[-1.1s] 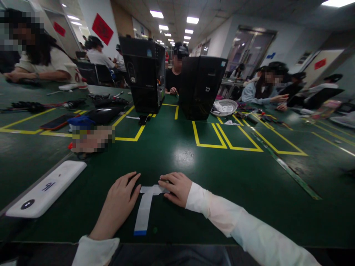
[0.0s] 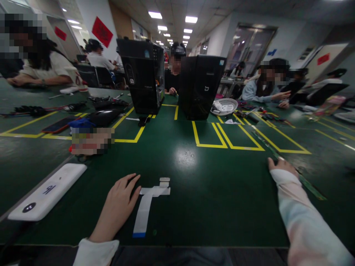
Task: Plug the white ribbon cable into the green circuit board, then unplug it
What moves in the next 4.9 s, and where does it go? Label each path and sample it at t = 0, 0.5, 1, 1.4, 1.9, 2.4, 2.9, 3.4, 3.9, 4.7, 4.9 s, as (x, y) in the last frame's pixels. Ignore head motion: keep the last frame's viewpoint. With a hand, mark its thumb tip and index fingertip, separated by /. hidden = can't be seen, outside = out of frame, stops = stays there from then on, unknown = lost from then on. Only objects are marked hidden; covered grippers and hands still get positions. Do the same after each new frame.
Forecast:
long green circuit board: (280, 158) (287, 167) (300, 173) (305, 174) (303, 181) (274, 172) (201, 160) (166, 163) stops
left hand: (139, 187)/(138, 176) (140, 187)/(138, 176) (140, 187)/(138, 176) (140, 188)/(139, 176) (140, 187)/(138, 176) (139, 187)/(139, 176) (139, 186)/(139, 176) (139, 186)/(139, 176) (139, 186)/(139, 176) (154, 199)/(161, 185) (164, 199)/(169, 183)
right hand: (270, 157)/(279, 160) (279, 167)/(288, 171) (307, 182)/(315, 187) (317, 182)/(329, 187) (322, 185)/(319, 185) (282, 179)/(280, 173) (211, 172)/(207, 162) (171, 179)/(172, 165) (195, 170)/(190, 162) (192, 176)/(190, 165) (192, 176)/(190, 165)

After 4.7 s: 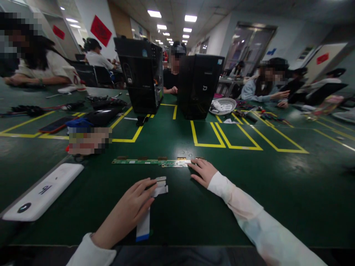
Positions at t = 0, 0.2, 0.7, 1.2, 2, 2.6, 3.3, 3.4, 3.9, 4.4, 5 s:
white ribbon cable: (148, 202) (148, 202) (167, 188) stops
left hand: (151, 199)/(158, 185) (161, 198)/(167, 183) (182, 189)/(184, 178) (183, 189)/(185, 176) (182, 186)/(185, 175) (183, 187)/(185, 175) (168, 169)/(170, 165) (164, 171)/(165, 166) (125, 195)/(122, 182) (127, 187)/(123, 176) (126, 188)/(123, 176)

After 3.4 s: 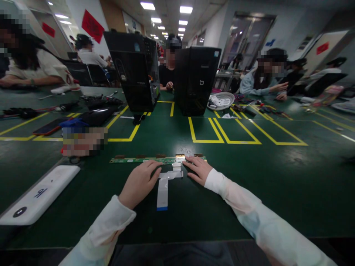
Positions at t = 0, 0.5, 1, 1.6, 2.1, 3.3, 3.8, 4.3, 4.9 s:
white ribbon cable: (164, 183) (164, 183) (164, 183) (165, 184) (213, 185) hidden hidden (284, 158) (278, 153)
long green circuit board: (159, 160) (159, 160) (159, 160) (160, 160) (196, 162) hidden hidden (276, 150) (285, 155)
left hand: (161, 169)/(162, 163) (122, 194)/(120, 182) (124, 187)/(120, 176) stops
right hand: (187, 174)/(183, 162) (188, 173)/(183, 163) (188, 171)/(183, 163) (178, 183)/(173, 170) (224, 179)/(216, 172) unknown

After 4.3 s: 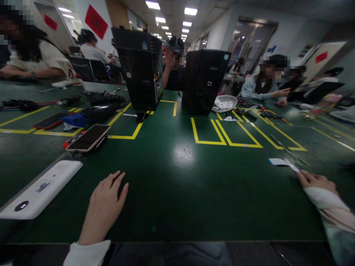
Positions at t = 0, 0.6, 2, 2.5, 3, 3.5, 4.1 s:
white ribbon cable: (285, 163) (279, 157) (169, 171) (155, 183) stops
long green circuit board: (291, 154) (301, 158) stops
left hand: (128, 185)/(123, 173) (128, 185)/(123, 173) (127, 184)/(123, 173) (124, 182)/(123, 171) (83, 136)/(86, 134) (96, 145)/(98, 144) (148, 188)/(154, 176)
right hand: (296, 170)/(298, 172) (286, 166)/(294, 166) (181, 171)/(178, 162) (171, 183)/(166, 171) (171, 183)/(166, 171) (171, 183)/(166, 170) (219, 160)/(214, 153)

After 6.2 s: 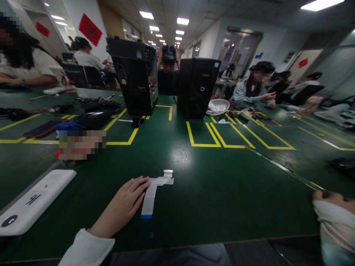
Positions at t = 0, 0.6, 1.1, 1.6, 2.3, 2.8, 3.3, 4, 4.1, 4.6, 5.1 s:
white ribbon cable: (152, 189) (152, 188) (152, 188) (152, 188) (152, 188) (155, 187) (162, 184) (169, 180) stops
long green circuit board: (292, 174) (287, 175) (255, 169) (200, 160) (166, 157) (169, 157) (170, 155) (168, 155) stops
left hand: (144, 195)/(151, 182) (144, 195)/(150, 182) (144, 195)/(150, 181) (144, 195)/(150, 181) (144, 195)/(150, 181) (155, 189)/(161, 180) (180, 174)/(180, 174) (183, 181)/(186, 172) stops
right hand: (317, 187)/(321, 187) (317, 184)/(323, 188) (288, 181)/(287, 176) (230, 169)/(228, 161) (192, 165)/(194, 157) (187, 164)/(183, 157) (188, 166)/(184, 158) (187, 169)/(183, 161) stops

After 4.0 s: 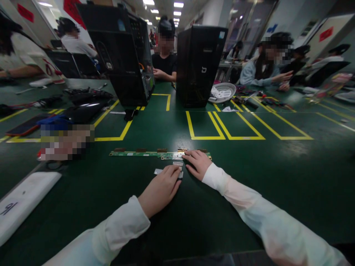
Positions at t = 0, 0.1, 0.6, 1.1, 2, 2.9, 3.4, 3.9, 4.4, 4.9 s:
left hand: (181, 181)/(184, 170) (181, 181)/(184, 170) (184, 181)/(183, 168) (183, 181)/(183, 167) (182, 182)/(183, 167) (183, 183)/(183, 167) (184, 183)/(183, 166) (183, 182)/(183, 165) (183, 181)/(184, 166) (174, 170)/(176, 161)

